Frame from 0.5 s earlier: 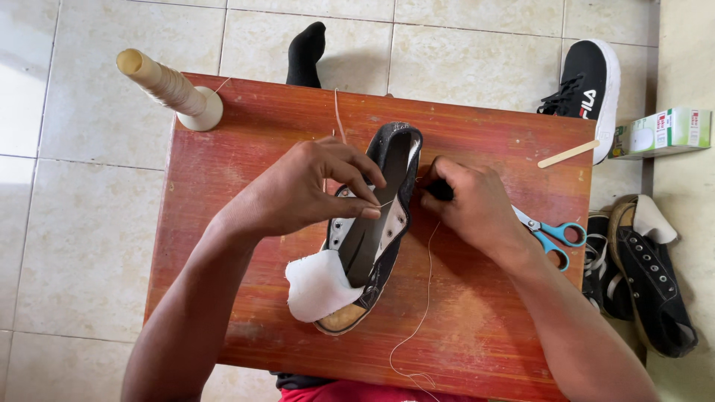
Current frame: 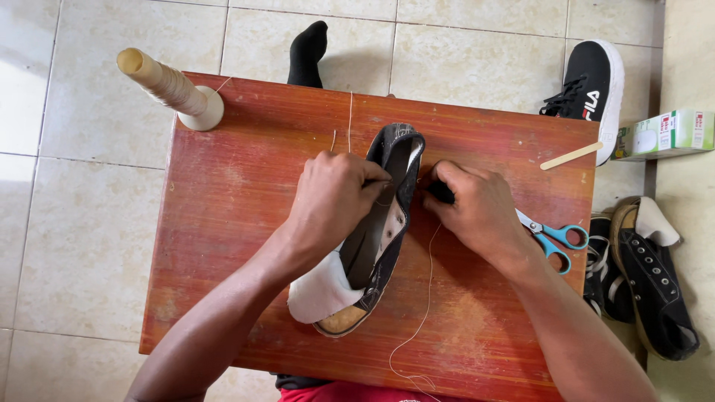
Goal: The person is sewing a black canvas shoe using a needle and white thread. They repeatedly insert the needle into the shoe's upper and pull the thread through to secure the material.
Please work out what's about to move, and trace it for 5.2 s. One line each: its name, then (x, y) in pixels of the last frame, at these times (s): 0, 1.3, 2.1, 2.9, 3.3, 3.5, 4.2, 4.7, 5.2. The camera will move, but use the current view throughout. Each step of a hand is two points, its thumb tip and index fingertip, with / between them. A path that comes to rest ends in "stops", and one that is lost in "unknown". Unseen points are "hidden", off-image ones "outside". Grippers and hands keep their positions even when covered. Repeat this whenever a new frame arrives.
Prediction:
black-handled sewing awl: (440, 191) (440, 193) (450, 193) (491, 197) (484, 185) (469, 192) (469, 197) (460, 206) (452, 238)
white sewing thread: (430, 248) (431, 246) (418, 270) (448, 202) (436, 196) (436, 200) (424, 205) stops
left hand: (381, 186)/(389, 179) (369, 199)/(398, 190) (380, 209)/(400, 188) (382, 196)/(405, 172) (383, 199)/(407, 170) (374, 201)/(405, 175) (371, 199)/(407, 176) (376, 199)/(407, 178) (390, 198)/(401, 182)
right hand: (421, 199)/(436, 186) (431, 205)/(444, 195) (447, 192)/(450, 199) (447, 224)/(465, 190) (443, 190)/(454, 173) (443, 190)/(446, 182) (430, 210)/(436, 214) (434, 212)/(433, 211) (444, 240)/(454, 243)

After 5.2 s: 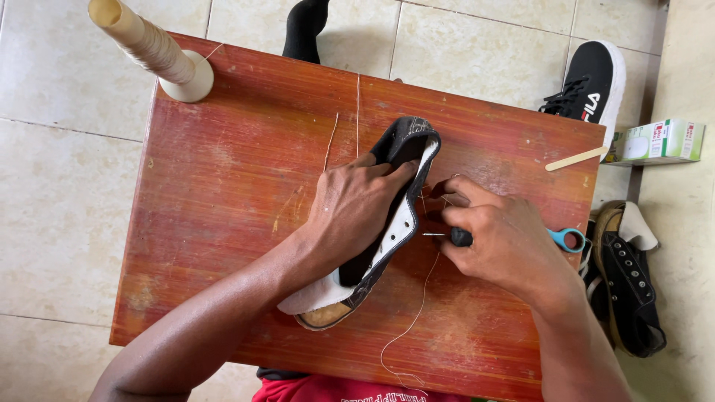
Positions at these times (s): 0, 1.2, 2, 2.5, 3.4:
black-handled sewing awl: (458, 236) (571, 230) (504, 214) (538, 181) (528, 179)
white sewing thread: (432, 199) (475, 205) (447, 197) (463, 188) (474, 176)
left hand: (396, 190)/(409, 174) (468, 230)/(456, 226) (453, 222)/(447, 212) (443, 210)/(429, 203) (467, 247)/(440, 229)
right hand: (449, 237)/(459, 240) (575, 229)/(507, 195) (453, 216)/(444, 189) (512, 166)/(516, 169) (500, 162)/(497, 158)

